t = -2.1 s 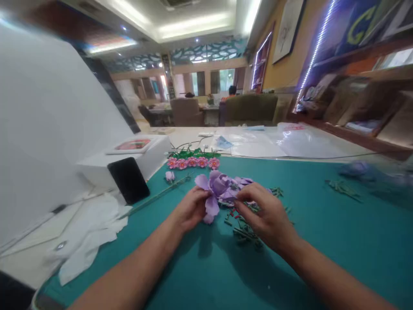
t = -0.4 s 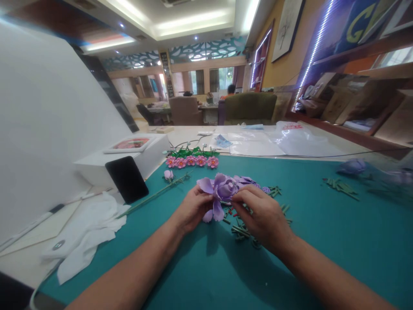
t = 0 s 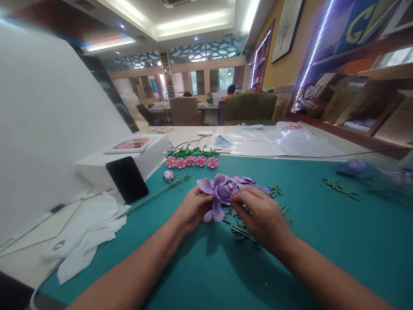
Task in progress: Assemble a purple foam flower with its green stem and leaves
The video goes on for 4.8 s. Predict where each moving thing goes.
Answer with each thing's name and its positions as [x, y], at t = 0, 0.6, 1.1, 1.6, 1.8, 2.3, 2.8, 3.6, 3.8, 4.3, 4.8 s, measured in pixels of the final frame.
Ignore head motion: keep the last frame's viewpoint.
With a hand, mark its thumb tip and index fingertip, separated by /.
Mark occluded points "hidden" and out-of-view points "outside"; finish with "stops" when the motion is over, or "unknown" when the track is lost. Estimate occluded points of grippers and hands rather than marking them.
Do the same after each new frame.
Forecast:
purple foam flower head: [217, 191] [217, 190] [220, 187] [220, 189] [220, 189] [213, 179] [221, 187] [220, 189] [221, 189] [216, 184] [209, 178]
left hand: [220, 198]/[214, 191] [219, 196]/[215, 189] [225, 202]/[219, 191] [229, 202]/[221, 191] [228, 203]/[221, 192] [211, 190]/[210, 191] [215, 198]/[214, 200] [220, 199]/[218, 192] [220, 199]/[218, 189] [211, 195]/[208, 191] [206, 190]/[201, 187]
right hand: [235, 200]/[232, 206] [235, 199]/[228, 201] [237, 197]/[232, 200] [234, 199]/[232, 202] [233, 200]/[230, 201] [258, 176]/[254, 182] [242, 190]/[234, 177] [239, 195]/[230, 182] [238, 196]/[230, 182] [256, 179]/[246, 176] [256, 200]/[241, 193]

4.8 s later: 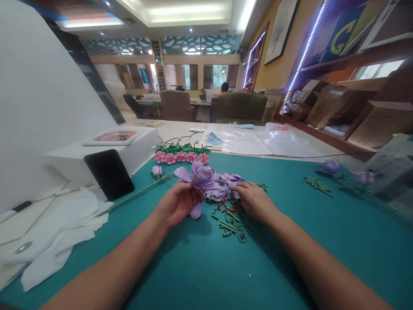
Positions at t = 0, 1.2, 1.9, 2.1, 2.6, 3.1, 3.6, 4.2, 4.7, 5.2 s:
purple foam flower head: [199, 175] [200, 176] [204, 180] [206, 182] [209, 185] [210, 185] [209, 185] [208, 184] [209, 184] [207, 181]
purple foam petal: hidden [233, 183] [218, 194] [217, 198] [216, 200] [216, 200] [214, 202] [213, 200] [214, 199] hidden
left hand: [195, 186]/[190, 184] [196, 186]/[190, 185] [203, 189]/[197, 185] [205, 191]/[200, 184] [207, 192]/[203, 184] [209, 192]/[203, 183] [209, 193]/[203, 183] [210, 192]/[203, 183] [209, 189]/[202, 183] [205, 188]/[199, 182]
right hand: [243, 197]/[230, 190] [228, 190]/[229, 188] [222, 199]/[224, 205] [220, 203]/[227, 213] [220, 203]/[225, 216] [220, 203]/[224, 216] [220, 203]/[223, 217] [219, 203]/[222, 215] [212, 208]/[213, 209] [233, 187]/[232, 192]

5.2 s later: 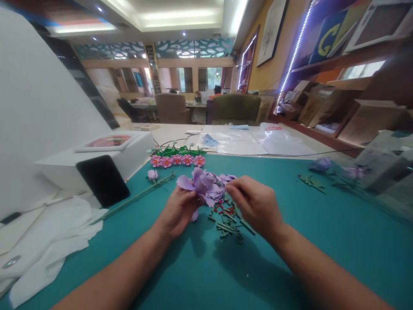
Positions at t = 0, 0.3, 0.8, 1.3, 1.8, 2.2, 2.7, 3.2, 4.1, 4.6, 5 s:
purple foam flower head: [203, 183] [193, 177] [193, 177] [194, 177] [195, 177] [196, 180] [198, 182] [199, 182] [200, 185] [202, 186] [204, 187]
purple foam petal: hidden hidden hidden hidden hidden [229, 193] [224, 194] [223, 198] [226, 184] [219, 191] [215, 196]
left hand: [201, 191]/[195, 185] [191, 186]/[184, 183] [191, 186]/[184, 182] [191, 187]/[184, 183] [191, 187]/[185, 182] [192, 190]/[187, 186] [194, 191]/[188, 187] [194, 192]/[190, 187] [195, 193]/[188, 190] unknown
right hand: [227, 189]/[227, 194] [251, 174]/[250, 176] [243, 194]/[238, 187] [244, 199]/[238, 199] [236, 194]/[233, 197] [230, 193]/[231, 195] [228, 197]/[230, 199] [230, 197]/[229, 198] [228, 190]/[226, 188] [225, 193]/[223, 198] [222, 198]/[219, 203]

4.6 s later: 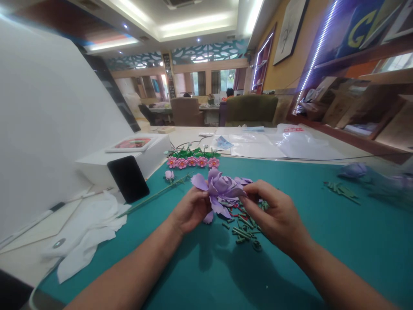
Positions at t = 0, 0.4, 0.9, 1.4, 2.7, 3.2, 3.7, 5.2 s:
purple foam flower head: [219, 188] [221, 189] [223, 190] [224, 191] [226, 193] [226, 192] [225, 192] [231, 203]
purple foam petal: [237, 193] [233, 198] [232, 201] hidden hidden hidden hidden hidden
right hand: [244, 196]/[241, 201] [240, 200]/[236, 206] [239, 201]/[236, 208] [239, 202]/[236, 209] [244, 201]/[239, 215] [243, 202]/[241, 218] [240, 202]/[236, 211] [244, 182]/[237, 193]

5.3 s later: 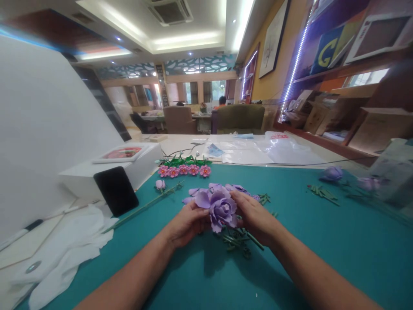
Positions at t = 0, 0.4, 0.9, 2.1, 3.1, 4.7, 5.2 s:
purple foam flower head: [219, 209] [219, 205] [217, 207] [219, 206] [212, 197] [227, 204] [226, 204]
green stem with leaves and bud: [152, 202] [152, 202] [152, 202] [152, 202] [152, 202] [164, 191] [165, 193]
left hand: [215, 213]/[214, 203] [212, 201]/[216, 200] [217, 210]/[217, 201] [216, 218]/[220, 195] [206, 204]/[208, 192] [179, 185]/[177, 182] [181, 187]/[181, 192]
right hand: [230, 192]/[223, 201] [221, 201]/[221, 197] [220, 202]/[219, 198] [219, 204]/[219, 199] [228, 194]/[222, 199] [233, 191]/[230, 192] [232, 192]/[227, 193]

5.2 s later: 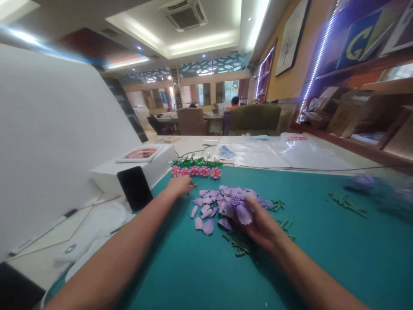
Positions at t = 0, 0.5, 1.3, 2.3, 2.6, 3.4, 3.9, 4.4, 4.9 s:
purple foam flower head: [236, 208] [233, 208] [235, 210] [237, 206] [237, 205] [238, 168] [211, 113] [196, 128] [193, 138]
green stem with leaves and bud: [177, 193] [164, 226] [165, 225] [174, 227] [175, 227] [196, 189] [229, 203] [231, 189] [231, 191]
left hand: [192, 188]/[192, 193] [213, 209]/[206, 221] [212, 212]/[207, 222] [211, 216]/[212, 221] [213, 215]/[214, 223] [211, 185]/[208, 196] [220, 154]/[227, 158] [216, 170]/[218, 160] [223, 174]/[222, 167]
right hand: [242, 196]/[238, 196] [239, 200]/[233, 196] [235, 203]/[233, 193] [238, 199]/[236, 193] [239, 199]/[235, 194] [261, 184]/[252, 181] [221, 223]/[214, 217] [232, 208]/[231, 215] [236, 206]/[236, 213]

